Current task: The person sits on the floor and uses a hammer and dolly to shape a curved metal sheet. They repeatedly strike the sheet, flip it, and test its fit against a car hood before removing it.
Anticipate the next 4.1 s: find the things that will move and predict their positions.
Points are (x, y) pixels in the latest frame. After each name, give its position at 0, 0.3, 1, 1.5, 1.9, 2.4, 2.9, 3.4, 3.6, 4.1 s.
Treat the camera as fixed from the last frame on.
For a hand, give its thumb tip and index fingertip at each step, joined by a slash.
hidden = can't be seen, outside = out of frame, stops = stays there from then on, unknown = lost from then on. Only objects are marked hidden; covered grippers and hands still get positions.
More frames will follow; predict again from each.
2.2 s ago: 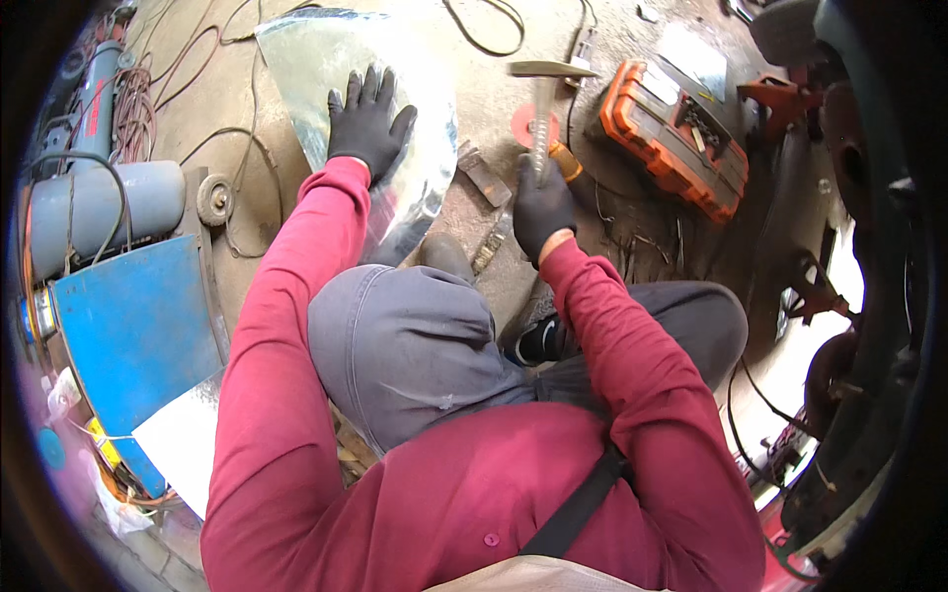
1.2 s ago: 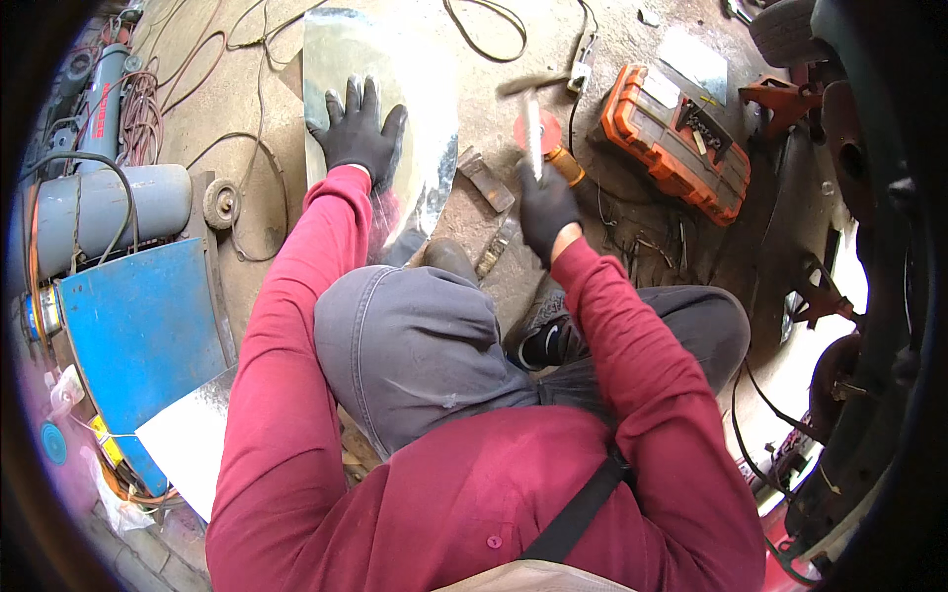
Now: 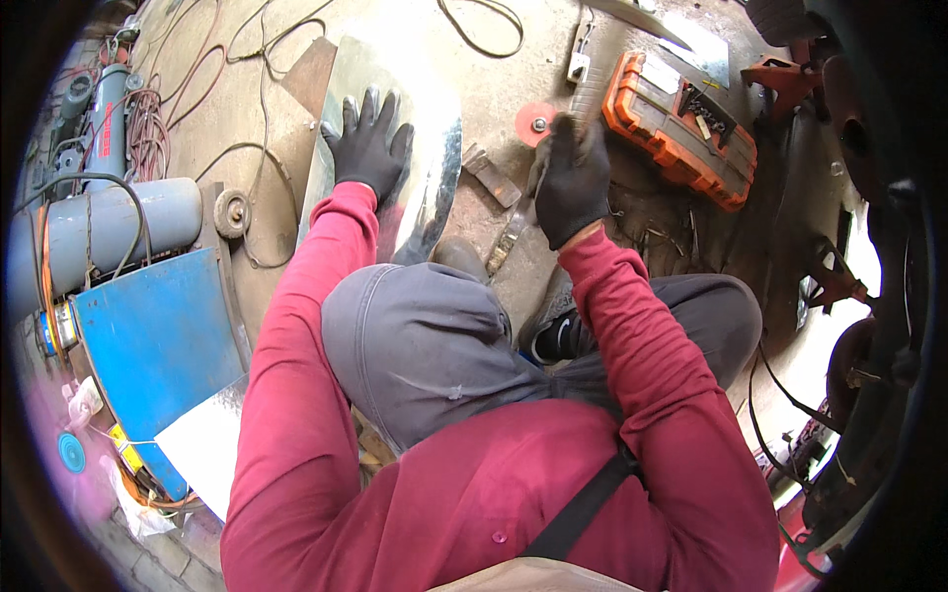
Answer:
curved semicircular metal sheet: (388, 151) (384, 154) (374, 163) (382, 181) (399, 189) (404, 185) (402, 182) (401, 170) (395, 172) (392, 185)
steel-handled hammer: (595, 81) (534, 89) (512, 118) (480, 153) (492, 156) (496, 92) (501, 33) (507, 52) (493, 86) (461, 135)
right hand: (541, 133)/(537, 136) (517, 136)/(531, 146) (484, 160)/(504, 162) (449, 174)/(461, 186) (472, 189)/(478, 201) (497, 132)/(506, 129) (501, 72)/(505, 66) (490, 114)/(499, 95) (495, 121)/(504, 127) (446, 172)/(469, 170)

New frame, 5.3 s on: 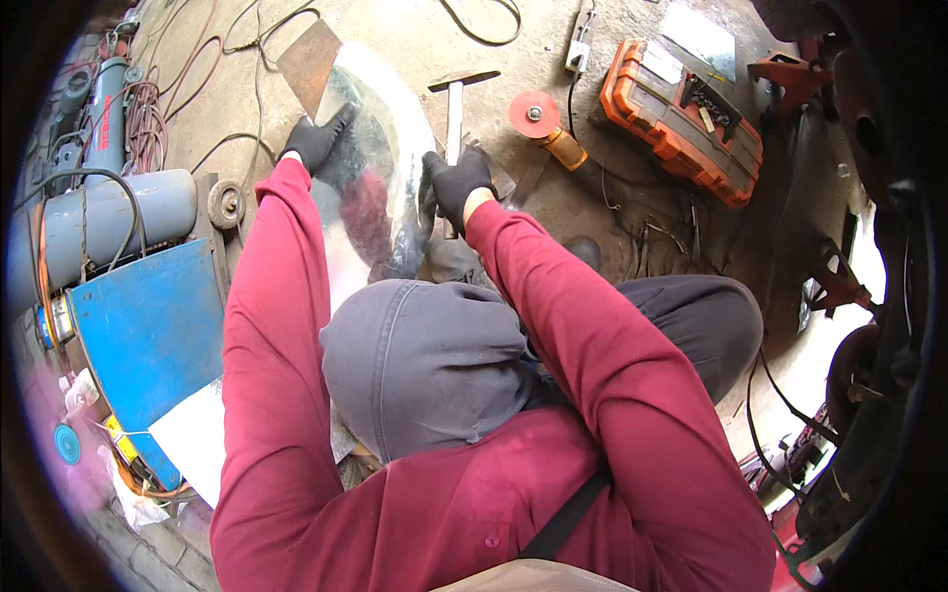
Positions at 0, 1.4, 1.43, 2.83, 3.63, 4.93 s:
curved semicircular metal sheet: (373, 170) (365, 165) (362, 163) (322, 178) (372, 142) (386, 137)
steel-handled hammer: (455, 126) (454, 122) (452, 119) (451, 62) (482, 103) (503, 95)
rusty steel beam section: (310, 64) (310, 64) (310, 64) (375, 87) (301, 53) (301, 53)
left hand: (346, 103)/(308, 122) (333, 84)/(292, 112) (332, 86)/(293, 110) (283, 110)/(268, 120) (344, 86)/(305, 107) (361, 78)/(319, 106)
right hand: (431, 157)/(448, 161) (424, 160)/(434, 167) (424, 155)/(433, 163) (426, 100)/(441, 103) (452, 128)/(459, 134) (510, 121)/(516, 99)

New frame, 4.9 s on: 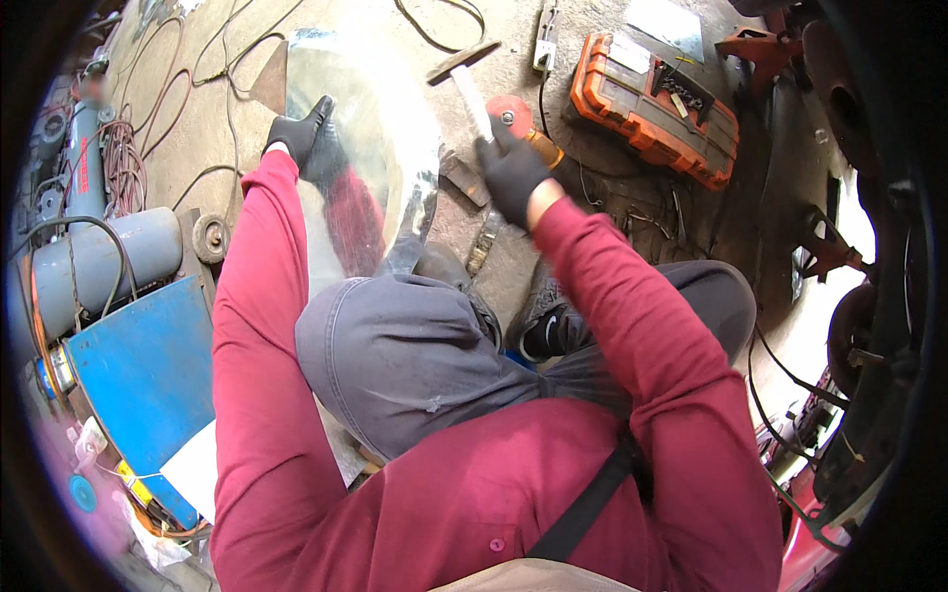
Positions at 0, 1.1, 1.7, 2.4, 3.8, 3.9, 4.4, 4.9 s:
curved semicircular metal sheet: (363, 155) (354, 141) (356, 135) (341, 143) (363, 100) (390, 108) (373, 120) (351, 130)
steel-handled hammer: (476, 107) (462, 91) (483, 87) (469, 167) (469, 254) stops
left hand: (332, 98)/(292, 130) (308, 118)/(282, 147) (304, 115)/(273, 132) (284, 122)/(258, 147) (354, 141)/(337, 136) (393, 165)/(385, 156) (402, 175)/(406, 129) (401, 171)/(409, 127)
right hand: (485, 130)/(489, 107) (457, 132)/(476, 129) (479, 128)/(499, 98) (482, 205)/(488, 181) (456, 78)/(437, 63) (475, 103)/(466, 97) (466, 146)/(466, 156) (514, 113)/(557, 75)

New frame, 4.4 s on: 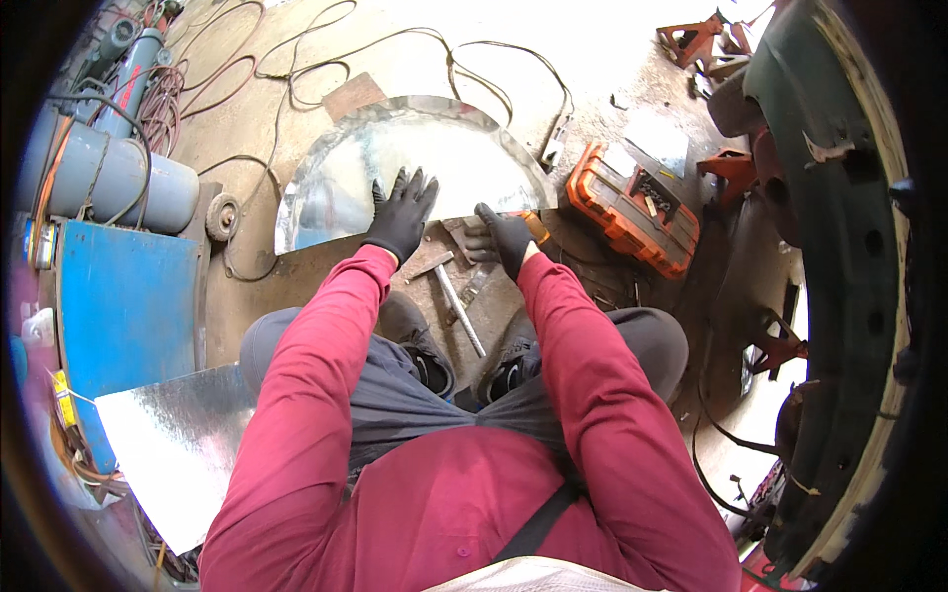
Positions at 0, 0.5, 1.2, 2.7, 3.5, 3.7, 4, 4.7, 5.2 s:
curved semicircular metal sheet: (415, 166) (393, 168) (394, 161) (395, 144) stops
left hand: (423, 217)/(438, 181) (422, 214)/(440, 181) (421, 212)/(442, 175) (373, 173)/(373, 181) (372, 175)/(372, 184) (378, 177)/(378, 187) (382, 178)/(380, 190) (387, 178)/(387, 191) (389, 176)/(391, 189)
right hand: (480, 208)/(475, 218) (522, 192)/(562, 170) (513, 209)/(551, 202) (492, 203)/(515, 203) (496, 197)/(522, 189) (493, 202)/(516, 195) (492, 203)/(502, 200) (498, 202)/(510, 196) (503, 202)/(517, 196)

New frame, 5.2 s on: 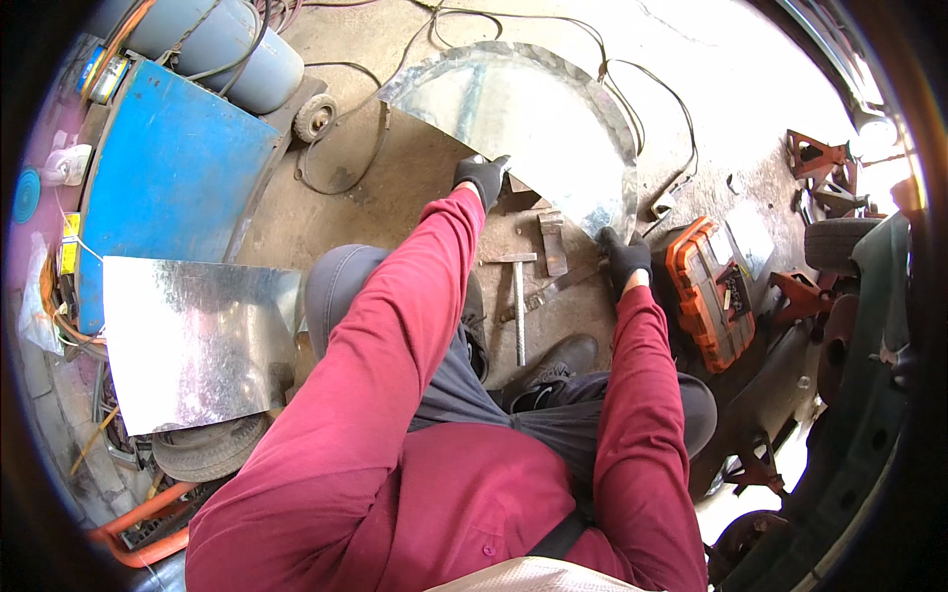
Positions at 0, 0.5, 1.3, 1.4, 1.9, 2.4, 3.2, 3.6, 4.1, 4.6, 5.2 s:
curved semicircular metal sheet: (526, 121) (529, 121) (523, 129) (527, 134) (452, 82) (471, 81) (416, 50) (382, 53) (384, 62) (347, 72) (350, 36)
steel-handled hammer: (520, 303) (520, 303) (520, 303) (520, 303) (520, 303) (510, 283) (473, 287) stops
rusty steel beam section: (518, 186) (518, 186) (518, 186) (518, 186) (518, 186) (518, 186) (518, 186) (518, 105) (496, 90) (478, 79) (478, 79)
left hand: (506, 154)/(501, 167) (502, 157)/(495, 169) (511, 185)/(517, 191) (504, 177)/(523, 175) (382, 150)/(388, 89) (401, 109)/(412, 101) (343, 77)/(354, 84) (313, 85)/(325, 91) (308, 113)/(316, 104) (258, 111)/(276, 90) (254, 111)/(271, 90)
right hand: (603, 229)/(614, 227) (598, 226)/(608, 229) (520, 270)/(534, 243) (517, 261)/(519, 240) (517, 252)/(536, 249) (505, 305)/(514, 306) (489, 177)/(538, 127) (525, 186)/(535, 132) (430, 136)/(460, 105) (635, 191)/(646, 175) (596, 278)/(616, 267)

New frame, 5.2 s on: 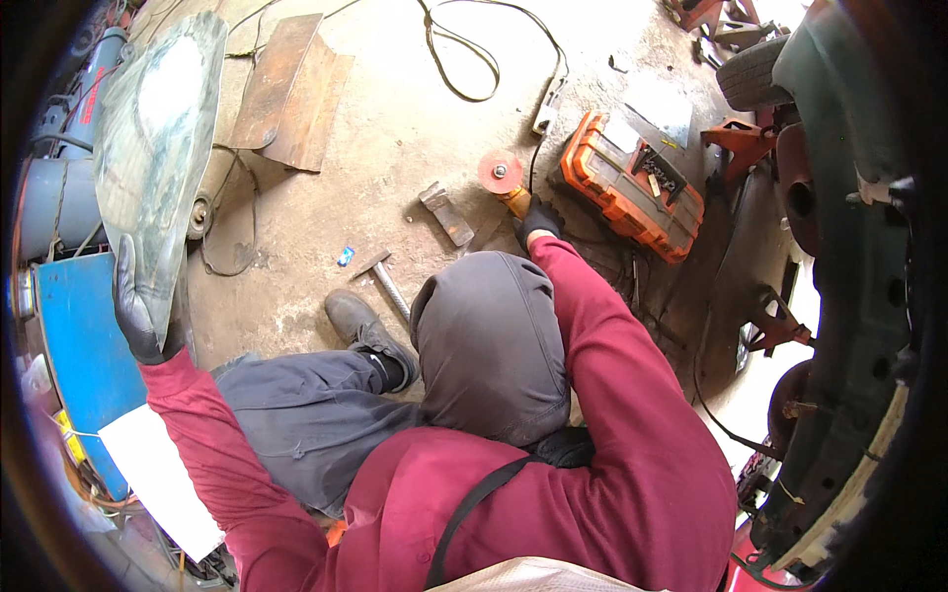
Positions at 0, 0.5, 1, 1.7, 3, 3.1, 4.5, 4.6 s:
curved semicircular metal sheet: (160, 148) (175, 135) (176, 126) (237, 160) (150, 179) (153, 174) (199, 230) (183, 256)
orange angle grinder with red disc: (517, 198) (538, 214) (558, 224) stops
long flat brown bar: (714, 263) (714, 263) (714, 263) (714, 263) (709, 263) (710, 265) (731, 341) (715, 280)
left hand: (123, 260)/(128, 232) (130, 250)/(136, 225) (141, 232)/(139, 208) (217, 201)/(230, 189) (141, 259)/(129, 237) (139, 257)/(130, 235) (144, 209)/(164, 190) (127, 233)/(147, 224)
right hand: (517, 223)/(534, 202) (539, 235)/(550, 216) (552, 233)/(562, 223) (664, 328)/(682, 330) (656, 302)/(674, 304) (656, 303)/(674, 305) (734, 414)/(763, 401) (744, 380)/(776, 359)

